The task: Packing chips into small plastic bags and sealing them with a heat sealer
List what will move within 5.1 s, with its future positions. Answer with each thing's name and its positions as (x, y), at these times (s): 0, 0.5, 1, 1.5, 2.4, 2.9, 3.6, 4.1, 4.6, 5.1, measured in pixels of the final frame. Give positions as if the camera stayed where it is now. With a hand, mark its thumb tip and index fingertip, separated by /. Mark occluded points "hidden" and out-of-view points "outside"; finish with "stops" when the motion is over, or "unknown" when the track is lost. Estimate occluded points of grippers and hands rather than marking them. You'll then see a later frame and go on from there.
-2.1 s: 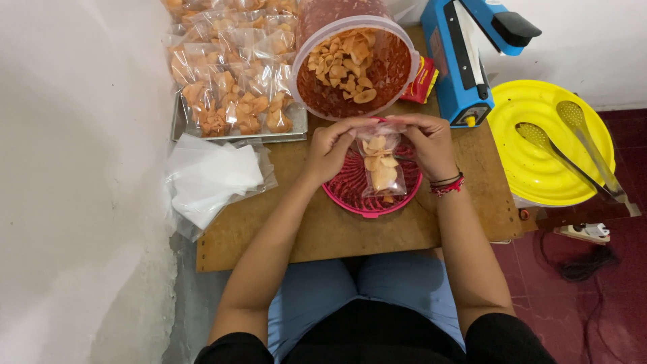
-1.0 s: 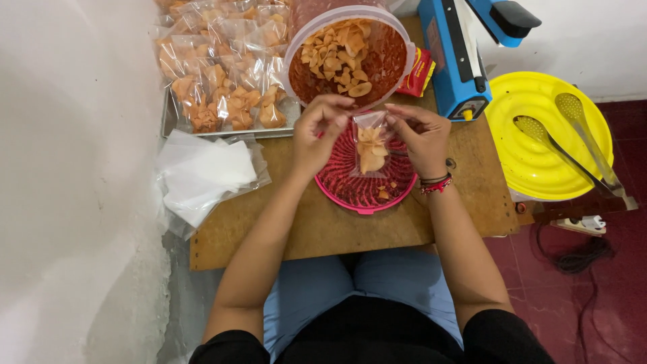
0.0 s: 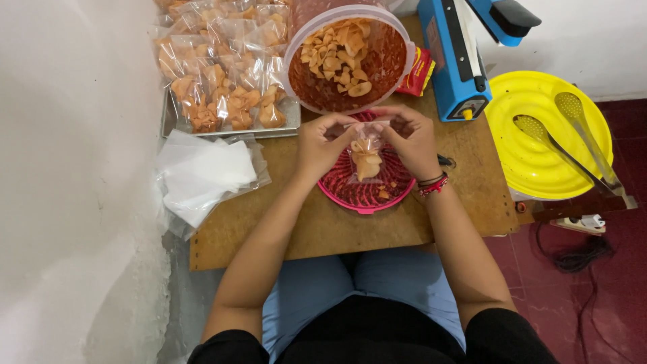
small clear bag of chips: (366, 154) (367, 156) (372, 162) (368, 159) (369, 128) (479, 112) (507, 62) (507, 57) stops
blue heat sealer: (461, 53) (461, 53) (461, 53) (461, 53) (461, 53) (461, 53) (488, 43) (481, 42) (470, 41) (461, 41)
left hand: (360, 128)/(358, 122) (362, 134)/(362, 128) (359, 130)/(361, 127) (351, 127)/(355, 126) (337, 111)/(340, 104) (410, 110)/(406, 98) (491, 45)/(535, 6) (479, 60)/(519, 24) (460, 83)/(502, 51) (453, 99)/(480, 70)
right hand: (374, 126)/(375, 110) (371, 131)/(373, 127) (377, 128)/(381, 128) (382, 126)/(385, 127) (381, 140)/(383, 116) (513, 118)/(508, 96) (534, 50)/(528, 41) (530, 44)/(521, 38) (526, 44)/(516, 39) (523, 45)/(511, 40)

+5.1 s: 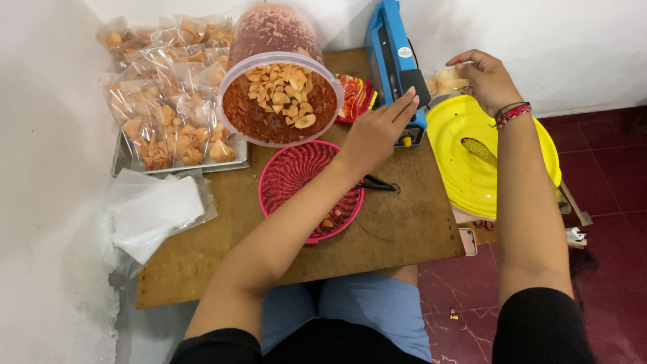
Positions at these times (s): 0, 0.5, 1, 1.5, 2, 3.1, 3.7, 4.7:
small clear bag of chips: (445, 81) (446, 79) (441, 76) (438, 75) (428, 76) (420, 91) (422, 89) (441, 81)
left hand: (393, 125)/(413, 97) (389, 125)/(413, 96) (385, 125)/(411, 92) (379, 125)/(409, 87) (383, 124)/(386, 79) (391, 105)/(387, 101) (390, 111)/(384, 103) (403, 62)/(433, 32)
right hand: (462, 68)/(451, 64) (486, 59)/(468, 67) (469, 70)/(455, 77) (459, 72)/(448, 75) (446, 76)/(439, 73) (438, 88)/(444, 76) (440, 88)/(447, 73) (457, 77)/(450, 75)

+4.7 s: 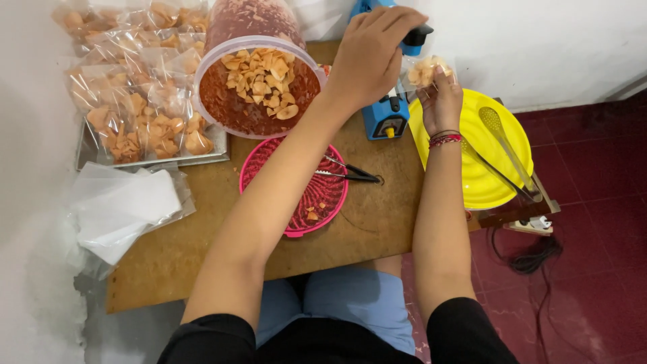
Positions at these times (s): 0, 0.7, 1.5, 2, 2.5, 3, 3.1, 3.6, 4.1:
blue heat sealer: (389, 66) (383, 65) (373, 67) (371, 70) (369, 72) (366, 72) (366, 72) (367, 70) (367, 67)
left hand: (394, 47)/(424, 17) (375, 82)/(415, 58) (374, 94)/(402, 79) (370, 100)/(396, 81) (370, 97)/(395, 82) (367, 94)/(393, 80) (366, 93)/(393, 79) (369, 90)/(394, 79) (368, 89)/(393, 78)
right hand: (440, 68)/(434, 67) (440, 67)/(433, 67) (435, 67)/(428, 65) (430, 67)/(424, 65) stops

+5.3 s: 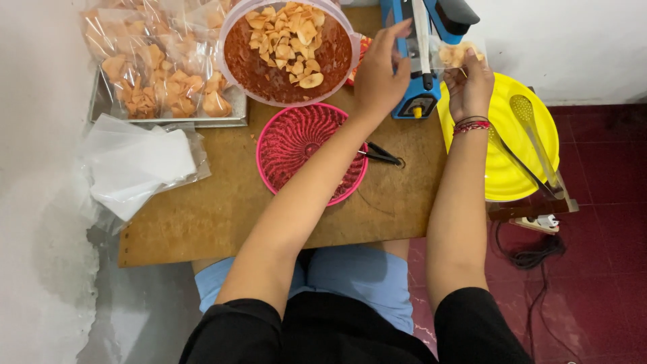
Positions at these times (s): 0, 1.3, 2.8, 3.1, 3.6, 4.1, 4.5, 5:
small clear bag of chips: (452, 54) (451, 60) (443, 91) (423, 105) (165, 64) (133, 83) (154, 87) (146, 89)
left hand: (403, 62)/(409, 21) (409, 60)/(406, 69) (416, 112)/(412, 102) (398, 110)/(394, 105) (138, 35)/(127, 28) (98, 44)/(91, 52) (133, 57)/(102, 21) (171, 89)/(129, 42)
right hand: (474, 52)/(465, 51) (474, 58)/(469, 56) (462, 84)/(468, 74) (464, 109)/(456, 81) (473, 99)/(444, 82) (466, 102)/(439, 85) (465, 103)/(434, 84) (460, 103)/(431, 86)

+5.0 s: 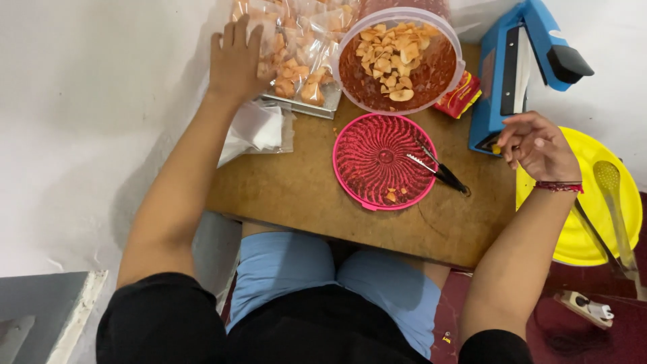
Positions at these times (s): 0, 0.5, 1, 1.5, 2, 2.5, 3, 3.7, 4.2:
empty clear plastic bag: hidden hidden hidden (253, 133) (279, 116) (384, 95) (378, 97) (410, 128) (418, 125)
left hand: (271, 72)/(254, 25) (267, 156)/(264, 134) (260, 147)/(264, 140) (259, 144)/(263, 138) (298, 125)/(302, 125) (407, 120)/(411, 121) (411, 132)/(423, 123) (411, 124)/(409, 104) (394, 109)/(395, 105)
right hand: (537, 139)/(509, 119) (546, 147)/(515, 126) (529, 148)/(499, 126) (475, 135)/(463, 128) (429, 125)/(424, 119) (418, 132)/(417, 121) (423, 132)/(403, 129) (403, 143)/(412, 127) (412, 140)/(418, 127)

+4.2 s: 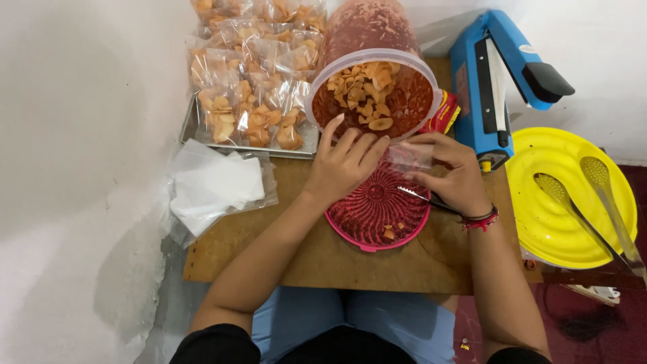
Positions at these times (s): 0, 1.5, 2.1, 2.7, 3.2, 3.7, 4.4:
empty clear plastic bag: (406, 158) (410, 133) (412, 145) (410, 154) (391, 140) (330, 123) (337, 130)
small black-handled metal tongs: (430, 199) (430, 199) (430, 199) (430, 199) (430, 199) (441, 186) (406, 121)
left hand: (380, 145)/(379, 139) (373, 137)/(364, 126) (390, 165)/(379, 120) (371, 138)/(368, 136) (362, 140)/(361, 134) (344, 147)/(329, 139) (348, 157)/(334, 144)
right hand: (403, 174)/(407, 159) (451, 149)/(436, 132) (442, 161)/(432, 137) (421, 173)/(415, 141) (442, 153)/(434, 138) (450, 202)/(451, 184) (417, 135)/(423, 123)

